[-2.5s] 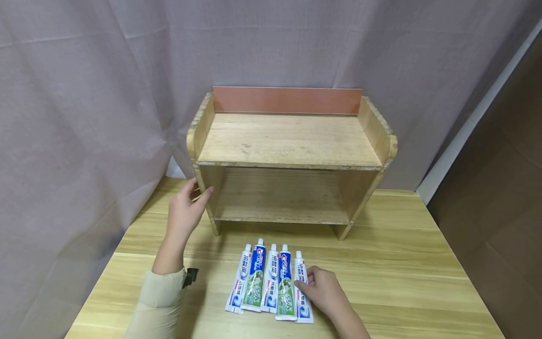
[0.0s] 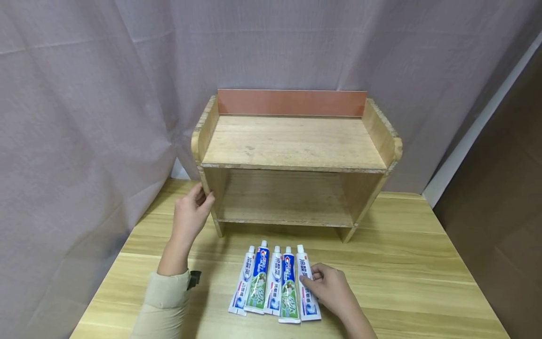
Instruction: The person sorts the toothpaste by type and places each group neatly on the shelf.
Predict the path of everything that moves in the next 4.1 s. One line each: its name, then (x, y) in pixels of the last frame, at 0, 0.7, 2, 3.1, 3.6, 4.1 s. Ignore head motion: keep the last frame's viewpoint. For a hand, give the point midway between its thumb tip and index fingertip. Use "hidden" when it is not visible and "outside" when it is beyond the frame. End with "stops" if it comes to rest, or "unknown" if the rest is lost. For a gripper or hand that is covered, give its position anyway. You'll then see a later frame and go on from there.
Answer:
white toothpaste tube with blue lettering: (307, 283) (305, 275) (301, 258) (297, 243) (294, 234) (291, 225)
right hand: (312, 276) (310, 267) (307, 253) (304, 239) (301, 230) (298, 221)

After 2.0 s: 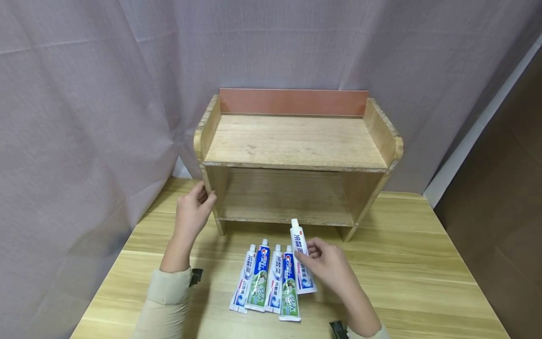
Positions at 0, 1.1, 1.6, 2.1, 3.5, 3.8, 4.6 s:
white toothpaste tube with blue lettering: (302, 256) (298, 241) (295, 233) (292, 223) (313, 188) (317, 179) (328, 148)
right hand: (308, 252) (305, 237) (302, 228) (299, 220) (320, 186) (325, 176) (337, 144)

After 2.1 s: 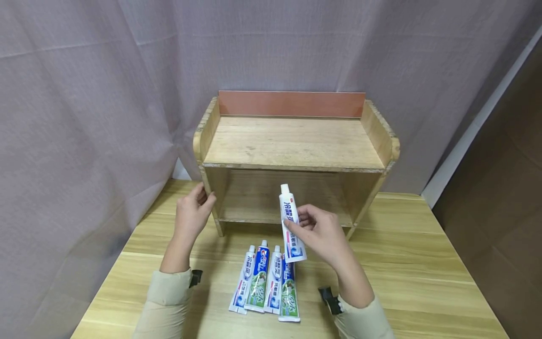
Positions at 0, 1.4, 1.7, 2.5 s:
white toothpaste tube with blue lettering: (290, 223) (311, 189) (315, 180) (326, 149)
right hand: (298, 220) (318, 186) (323, 176) (334, 145)

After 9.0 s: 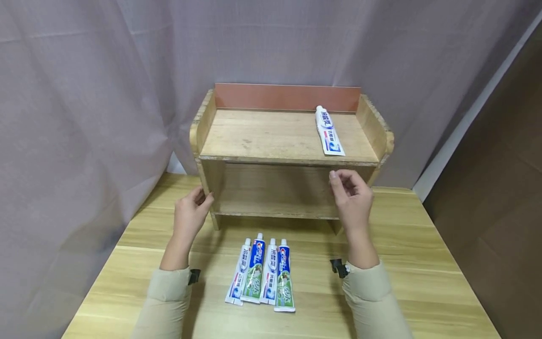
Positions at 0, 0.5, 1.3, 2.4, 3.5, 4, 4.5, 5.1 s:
right hand: (342, 176) (312, 203) (297, 223) (293, 242) (295, 267) stops

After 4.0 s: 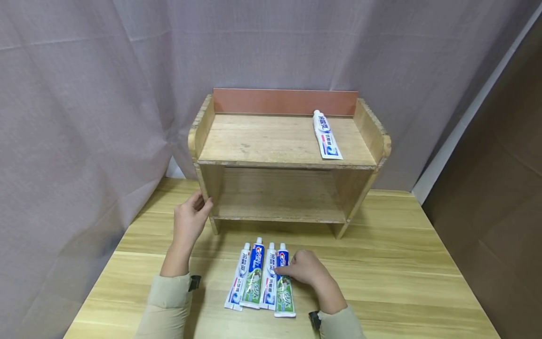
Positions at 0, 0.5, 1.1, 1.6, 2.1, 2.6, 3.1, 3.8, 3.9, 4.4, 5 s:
blue and green toothpaste tube: (284, 281) (285, 280) (286, 280) (287, 278) (287, 276) (288, 275) (289, 273) (288, 270) (289, 269) (289, 265) (291, 260)
right hand: (294, 271) (295, 270) (296, 270) (297, 268) (297, 266) (296, 266) (297, 263) (296, 261) (296, 260) (298, 256) (301, 252)

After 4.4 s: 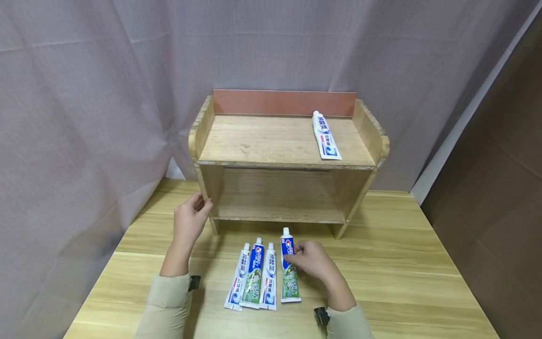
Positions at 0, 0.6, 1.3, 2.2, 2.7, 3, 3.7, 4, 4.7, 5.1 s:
blue and green toothpaste tube: (289, 265) (291, 260) (293, 255) (295, 247) (297, 242) (298, 237) (302, 231) (302, 227) (303, 216) (305, 209)
right hand: (298, 256) (301, 253) (302, 248) (305, 239) (307, 234) (308, 230) (311, 224) (313, 220) (314, 209) (315, 203)

